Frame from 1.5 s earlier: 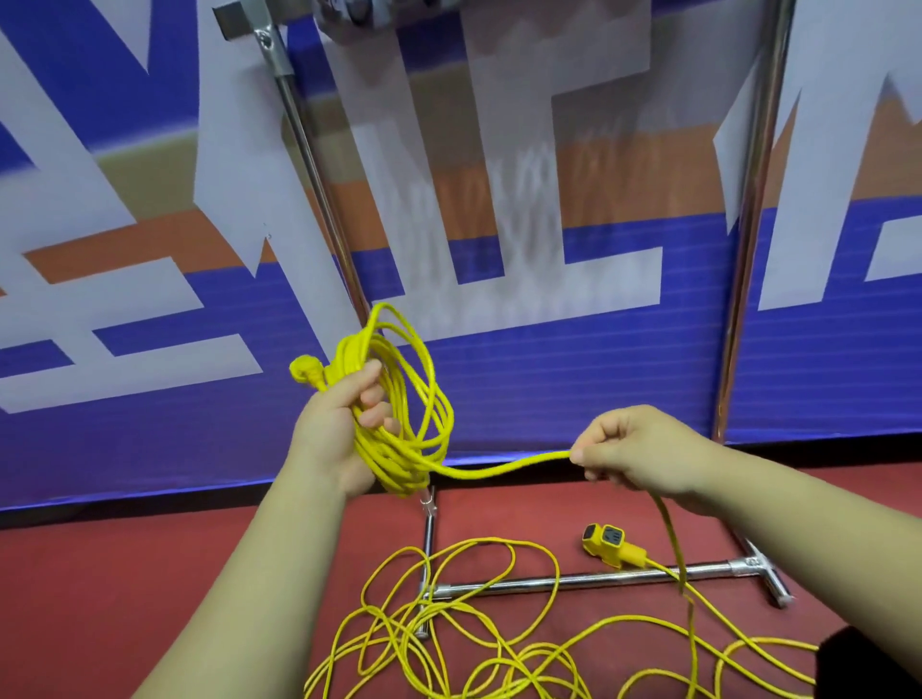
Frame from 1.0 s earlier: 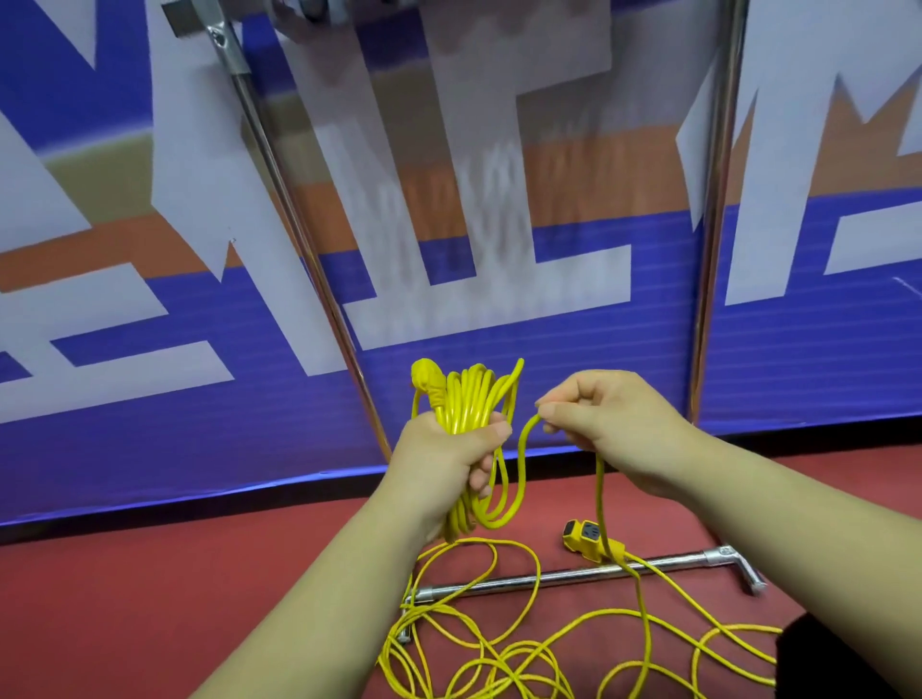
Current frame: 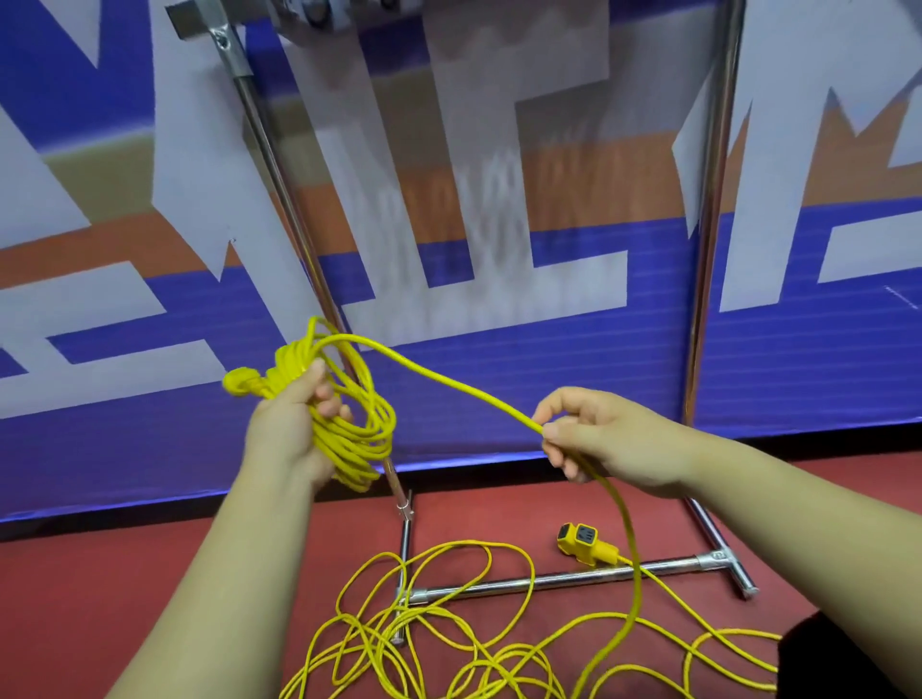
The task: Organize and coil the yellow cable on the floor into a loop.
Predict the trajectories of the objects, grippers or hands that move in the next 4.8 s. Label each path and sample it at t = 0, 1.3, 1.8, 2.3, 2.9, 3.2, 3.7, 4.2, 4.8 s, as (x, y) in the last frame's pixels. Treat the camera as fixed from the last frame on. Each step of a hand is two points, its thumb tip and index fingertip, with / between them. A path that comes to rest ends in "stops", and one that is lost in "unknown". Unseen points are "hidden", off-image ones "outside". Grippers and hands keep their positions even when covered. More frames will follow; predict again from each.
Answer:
yellow extension cable: (339, 411) (482, 457) (501, 465) (495, 464) (496, 444) (419, 411) (370, 420) (470, 451) (527, 442)
left hand: (320, 361)/(323, 372) (505, 447)/(499, 445) (514, 436)/(529, 435) (487, 402)/(510, 421) (496, 403)/(522, 422) (400, 360)/(413, 367) (361, 363)/(355, 372) (506, 425)/(500, 431) (551, 415)/(541, 430)
right hand: (544, 431)/(539, 434) (570, 387)/(560, 383) (558, 420)/(533, 396) (525, 429)/(499, 418) (495, 440)/(531, 419) (504, 455)/(515, 452) (529, 451)/(531, 456) (554, 390)/(555, 396) (558, 381)/(562, 387)

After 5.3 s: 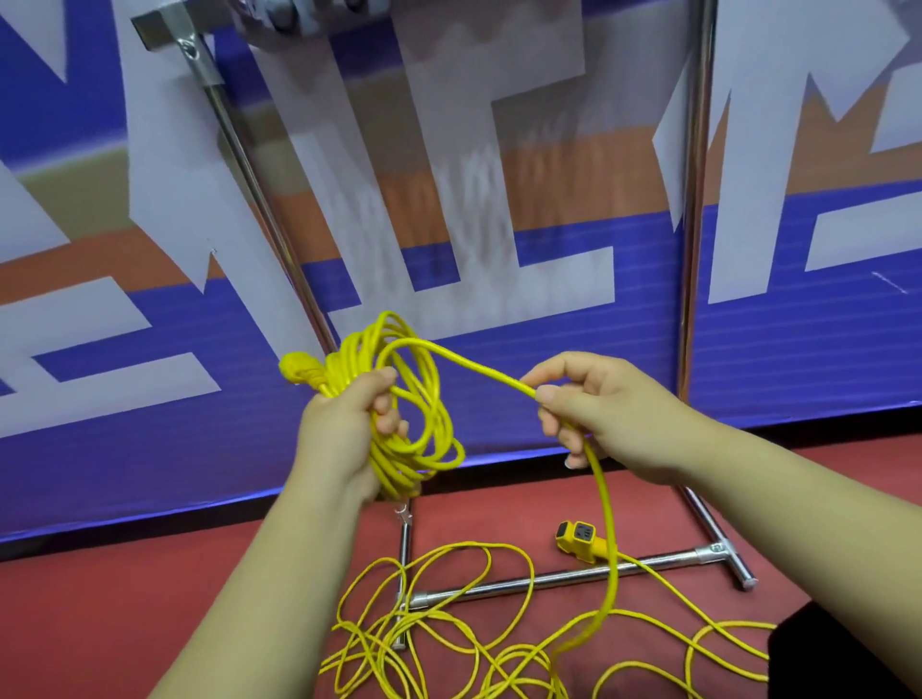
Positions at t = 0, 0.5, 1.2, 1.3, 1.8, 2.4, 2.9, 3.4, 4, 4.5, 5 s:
yellow extension cable: (399, 408) (302, 426) (310, 402) (307, 407) (400, 412) (477, 482) (488, 486) (501, 488) (438, 444) (374, 407) (336, 425)
left hand: (393, 372)/(384, 385) (288, 375)/(286, 386) (280, 352)/(287, 362) (280, 358)/(286, 370) (396, 393)/(400, 393) (500, 474)/(498, 470) (516, 469)/(514, 478) (524, 466)/(526, 477) (447, 416)/(445, 416) (326, 350)/(359, 321) (263, 340)/(277, 364)
right hand: (537, 393)/(523, 392) (519, 457)/(511, 449) (604, 464)/(597, 467) (614, 463)/(608, 464) (590, 442)/(585, 444) (549, 407)/(545, 406) (527, 402)/(527, 384) (514, 408)/(515, 385) (512, 446)/(524, 433) (448, 473)/(478, 465) (472, 472)/(481, 466)

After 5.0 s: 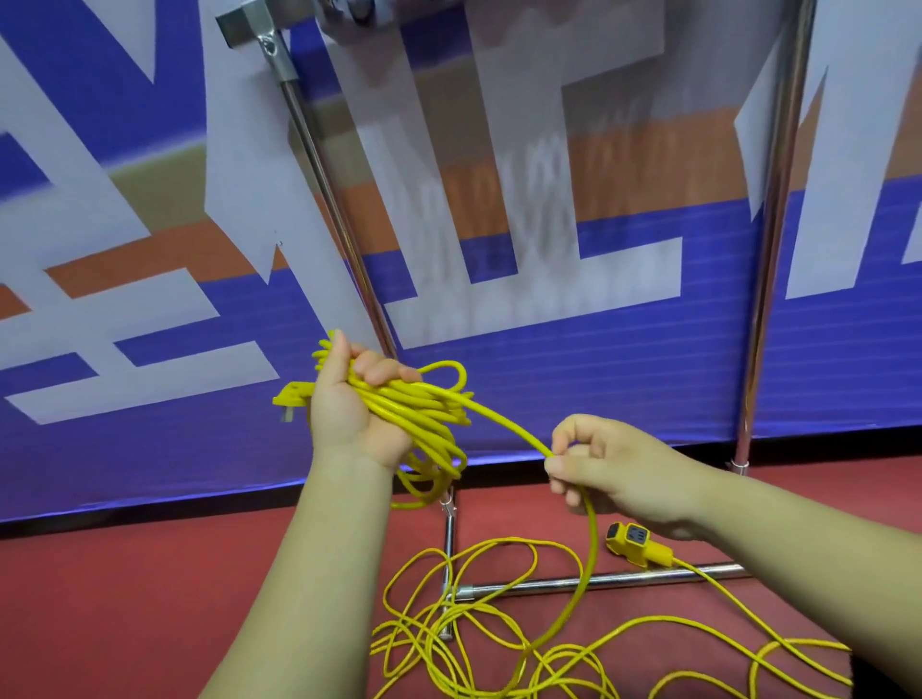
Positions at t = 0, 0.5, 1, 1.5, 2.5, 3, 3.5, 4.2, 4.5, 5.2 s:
yellow extension cable: (411, 414) (467, 412) (532, 417) (399, 407) (505, 410) (445, 428) (472, 434) (569, 457) (553, 445) (427, 435)
left hand: (340, 328)/(355, 351) (522, 415)/(523, 409) (575, 411)/(569, 409) (398, 339)/(393, 357) (552, 413)/(546, 419) (437, 374)/(450, 369) (492, 397)/(487, 407) (563, 379)/(596, 388) (538, 365)/(555, 387) (434, 362)/(426, 378)
right hand: (545, 466)/(555, 461) (594, 395)/(596, 406) (594, 399)/(596, 404) (611, 428)/(613, 425) (598, 412)/(594, 422) (658, 389)/(654, 401) (660, 365)/(650, 371) (589, 416)/(575, 422) (574, 427)/(563, 414) (601, 432)/(600, 439)

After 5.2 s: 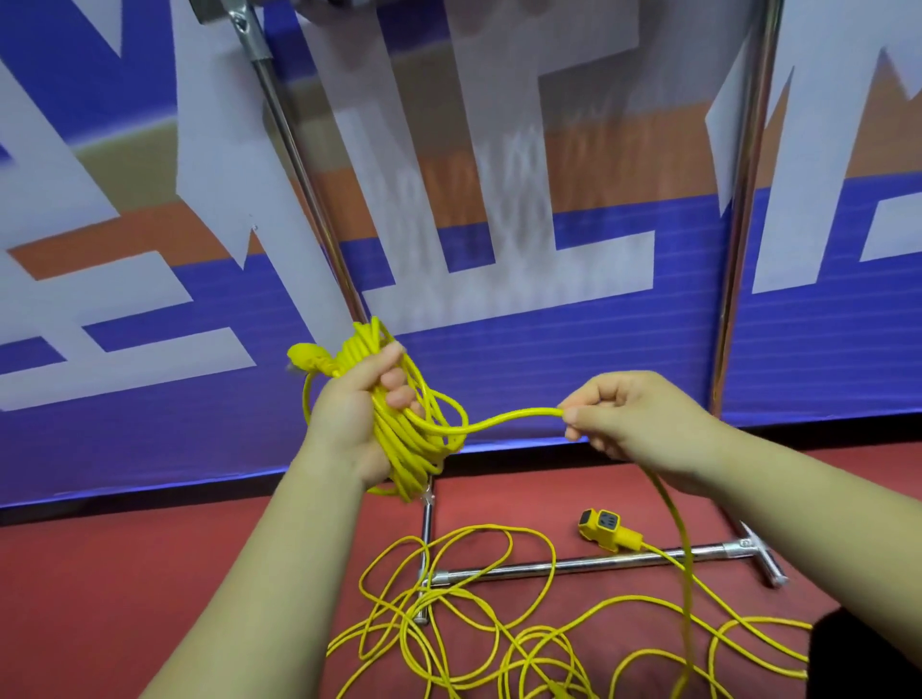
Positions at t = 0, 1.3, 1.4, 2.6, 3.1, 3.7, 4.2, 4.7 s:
yellow extension cable: (396, 418) (502, 401) (484, 392) (439, 404) (428, 373) (397, 408) (451, 418) (515, 436)
left hand: (404, 347)/(396, 362) (539, 394)/(534, 386) (518, 379)/(514, 373) (489, 402)/(489, 381) (453, 350)/(448, 365) (386, 354)/(395, 357) (448, 384)/(455, 385) (485, 360)/(537, 383)
right hand: (566, 417)/(565, 423) (573, 378)/(573, 373) (576, 380)/(572, 371) (556, 424)/(551, 429) (576, 412)/(569, 408) (652, 360)/(638, 362) (638, 329)/(629, 324) (549, 396)/(533, 388)

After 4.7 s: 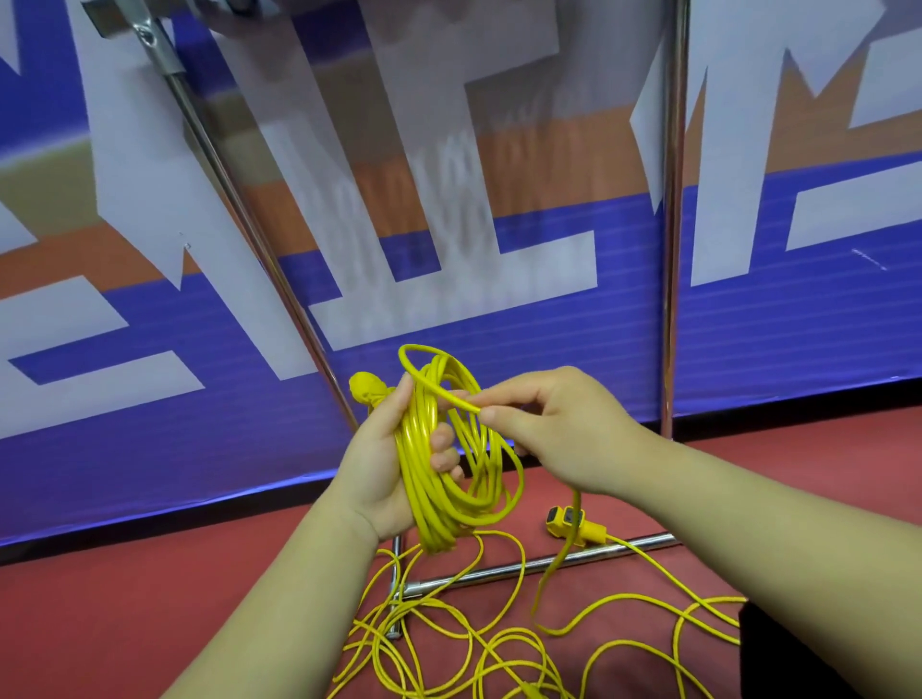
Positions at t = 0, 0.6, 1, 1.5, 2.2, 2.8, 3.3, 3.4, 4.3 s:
yellow extension cable: (447, 450) (417, 440) (365, 428) (347, 435) (444, 427) (294, 440) (326, 411) (351, 412) (358, 463)
left hand: (415, 374)/(469, 394) (423, 378)/(435, 394) (317, 343)/(329, 355) (370, 388)/(368, 391) (476, 417)/(458, 418) (295, 370)/(295, 379) (325, 378)/(332, 372) (357, 388)/(363, 381) (358, 396)/(352, 417)
right hand: (478, 407)/(458, 402) (464, 445)/(440, 430) (478, 442)/(458, 425) (499, 405)/(506, 418) (498, 388)/(488, 379) (537, 388)/(530, 392) (548, 409)/(533, 412) (543, 402)/(530, 405) (576, 375)/(557, 388)

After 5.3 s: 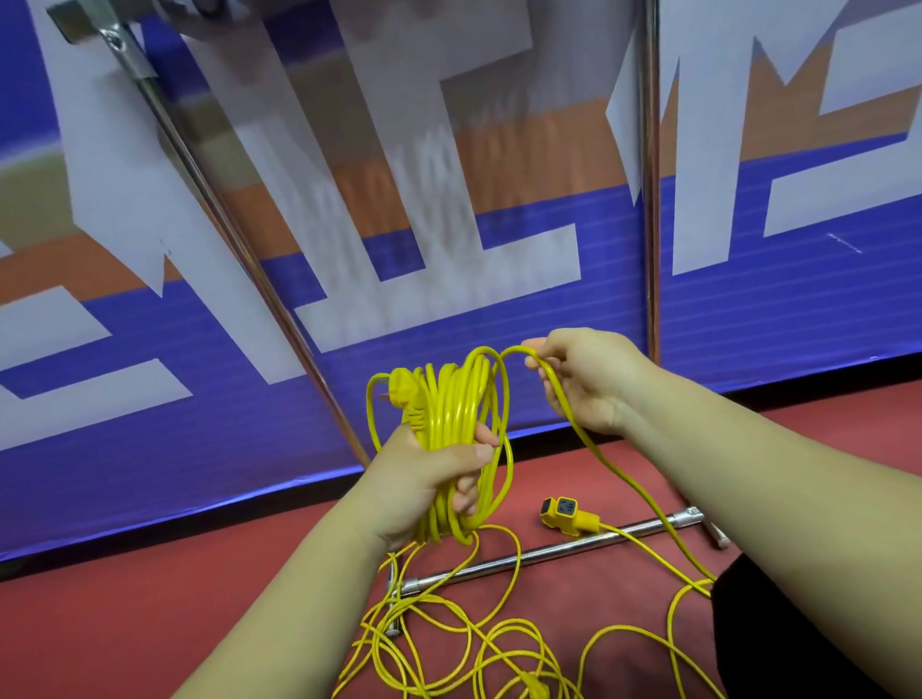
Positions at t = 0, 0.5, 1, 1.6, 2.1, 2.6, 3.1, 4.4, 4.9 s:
yellow extension cable: (454, 440) (496, 451) (504, 456) (498, 452) (500, 452) (415, 404) (291, 416) (483, 465) (385, 398)
left hand: (496, 455)/(498, 442) (545, 481)/(546, 455) (553, 464)/(556, 437) (545, 458)/(543, 434) (537, 454)/(533, 446) (436, 382)/(438, 382) (248, 350)/(250, 370) (500, 457)/(502, 454) (363, 359)/(355, 367)
right hand: (536, 353)/(519, 351) (529, 382)/(523, 364) (521, 391)/(515, 384) (536, 397)/(533, 384) (510, 401)/(516, 387) (506, 447)/(512, 441) (498, 487)/(505, 495) (501, 404)/(505, 416) (518, 443)/(515, 440)

